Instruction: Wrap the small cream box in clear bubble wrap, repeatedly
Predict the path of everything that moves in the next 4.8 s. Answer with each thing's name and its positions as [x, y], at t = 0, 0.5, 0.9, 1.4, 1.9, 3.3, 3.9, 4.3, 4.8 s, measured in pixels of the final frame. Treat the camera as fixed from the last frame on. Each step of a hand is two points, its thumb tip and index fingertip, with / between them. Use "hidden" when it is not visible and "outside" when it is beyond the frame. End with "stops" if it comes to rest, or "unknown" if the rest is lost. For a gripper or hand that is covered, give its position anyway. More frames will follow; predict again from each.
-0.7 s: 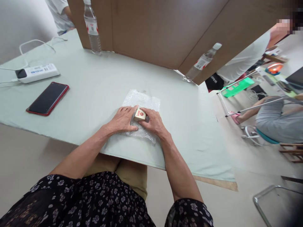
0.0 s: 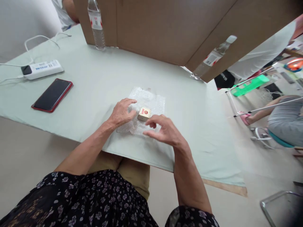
clear bubble wrap sheet: [143, 113] [146, 106] [145, 105] [147, 108] [147, 109] [147, 109] [145, 108] stops
left hand: [132, 111]/[137, 102] [141, 115]/[139, 113] [143, 112]/[137, 114] [144, 114]/[138, 115] [143, 116]/[139, 117] [140, 116]/[139, 116] [136, 112]/[134, 111] [128, 112]/[121, 109] [135, 114]/[128, 113]
right hand: [142, 130]/[145, 125] [147, 119]/[146, 121] [146, 111]/[147, 113] [147, 113]/[147, 115] [147, 115]/[149, 117] [143, 118]/[142, 122] [139, 120]/[139, 118] [137, 120]/[138, 117] [136, 119]/[138, 116]

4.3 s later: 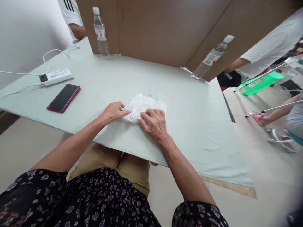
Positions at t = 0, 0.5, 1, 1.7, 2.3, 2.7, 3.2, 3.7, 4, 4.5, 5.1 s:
clear bubble wrap sheet: [143, 108] [145, 108] [149, 106] [152, 110] [152, 109] [153, 110] [149, 111] [147, 110] [150, 109] [148, 111] [150, 108]
left hand: [131, 111]/[124, 109] [137, 114]/[131, 113] [137, 114]/[137, 111] [139, 119]/[147, 120] [144, 120]/[148, 118] [144, 121]/[150, 113] [139, 124]/[137, 113] [135, 114]/[133, 115] [139, 115]/[137, 116] [137, 112]/[134, 112] [141, 115]/[141, 115]
right hand: [139, 119]/[140, 116] [138, 118]/[140, 115] [139, 118]/[140, 114] [151, 118]/[148, 115] [154, 116]/[150, 115] [155, 115]/[151, 114] [145, 121]/[147, 117] [142, 123]/[143, 119] [141, 124]/[141, 120] [141, 123]/[140, 116] [142, 123]/[140, 120]

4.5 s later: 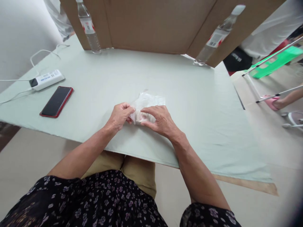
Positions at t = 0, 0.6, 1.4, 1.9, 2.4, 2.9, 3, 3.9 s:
clear bubble wrap sheet: [147, 108] [149, 104] [153, 111] [152, 111] [148, 109] stops
left hand: [135, 110]/[131, 111] [140, 112]/[139, 113] [143, 118]/[148, 116] [144, 119]/[149, 118] [146, 119]/[149, 118] [144, 120]/[148, 109] [142, 121]/[146, 107] [145, 117]/[150, 115]
right hand: [140, 121]/[139, 113] [141, 121]/[140, 119] [169, 109]/[167, 112] [159, 118]/[163, 115] [151, 113]/[159, 103] [148, 116]/[152, 105] [145, 120]/[150, 105] [153, 108]/[152, 102]

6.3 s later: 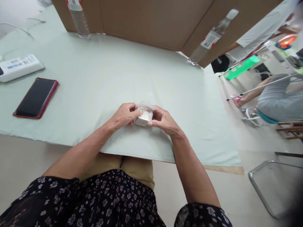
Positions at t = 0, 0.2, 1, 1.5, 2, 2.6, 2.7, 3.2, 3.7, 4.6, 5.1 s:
left hand: [142, 112]/[139, 114] [145, 111]/[138, 115] [144, 115]/[145, 111] [142, 117]/[146, 111] [142, 118]/[147, 111] [142, 114]/[144, 111] [142, 114]/[144, 112] [143, 112]/[143, 112] [142, 108]/[143, 111] [140, 105]/[141, 112] [138, 106]/[139, 105]
right hand: [146, 121]/[143, 109] [143, 120]/[143, 111] [144, 117]/[146, 104] [144, 117]/[147, 104] [149, 107]/[146, 104] [145, 106]/[145, 109] [145, 106]/[145, 109] [145, 107]/[146, 106] [147, 108]/[146, 108] [155, 109]/[151, 108] [159, 103]/[156, 104]

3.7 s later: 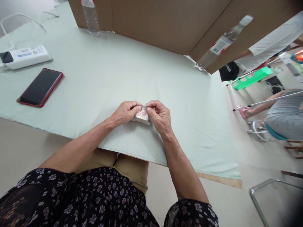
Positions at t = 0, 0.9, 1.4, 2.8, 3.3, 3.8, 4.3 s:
small cream box with red print: [143, 115] [142, 116] [141, 115] [140, 114] [140, 114] [140, 114] [143, 99]
clear bubble wrap sheet: [143, 115] [141, 116] [141, 115] [139, 114] [139, 114] [139, 114] [143, 99]
left hand: [142, 108]/[144, 111] [141, 104]/[141, 111] [138, 105]/[140, 104] [104, 117]/[108, 115] [104, 117]/[107, 116] [131, 125]/[138, 100] [136, 104]/[142, 85]
right hand: [147, 108]/[146, 108] [155, 109]/[151, 108] [160, 104]/[157, 104] [161, 130]/[157, 128] [161, 130]/[157, 129] [142, 129]/[156, 104] [141, 102]/[147, 85]

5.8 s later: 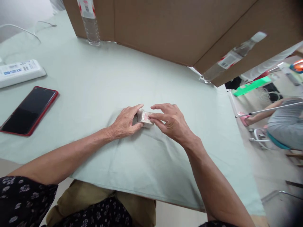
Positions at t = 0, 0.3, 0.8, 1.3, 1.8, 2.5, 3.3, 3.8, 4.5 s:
small cream box with red print: [146, 119] [148, 121] [146, 136] [143, 133] [144, 129] [144, 119] [144, 119] [144, 119] [173, 102]
clear bubble wrap sheet: [145, 119] [147, 120] [149, 128] [146, 123] [145, 118] [147, 114] [147, 112] [141, 121] [141, 118]
left hand: [140, 124]/[144, 106] [140, 126]/[146, 105] [148, 129]/[149, 122] [143, 120]/[146, 112] [138, 110]/[142, 106] [126, 106]/[123, 108] [132, 116]/[136, 99] [130, 139]/[129, 140] [135, 129]/[139, 110]
right hand: [150, 119]/[147, 118] [154, 110]/[151, 111] [170, 100]/[165, 102] [157, 107]/[162, 100] [154, 112]/[153, 115] [163, 105]/[165, 106] [176, 104]/[176, 98] [157, 141]/[157, 146] [169, 107]/[174, 99]

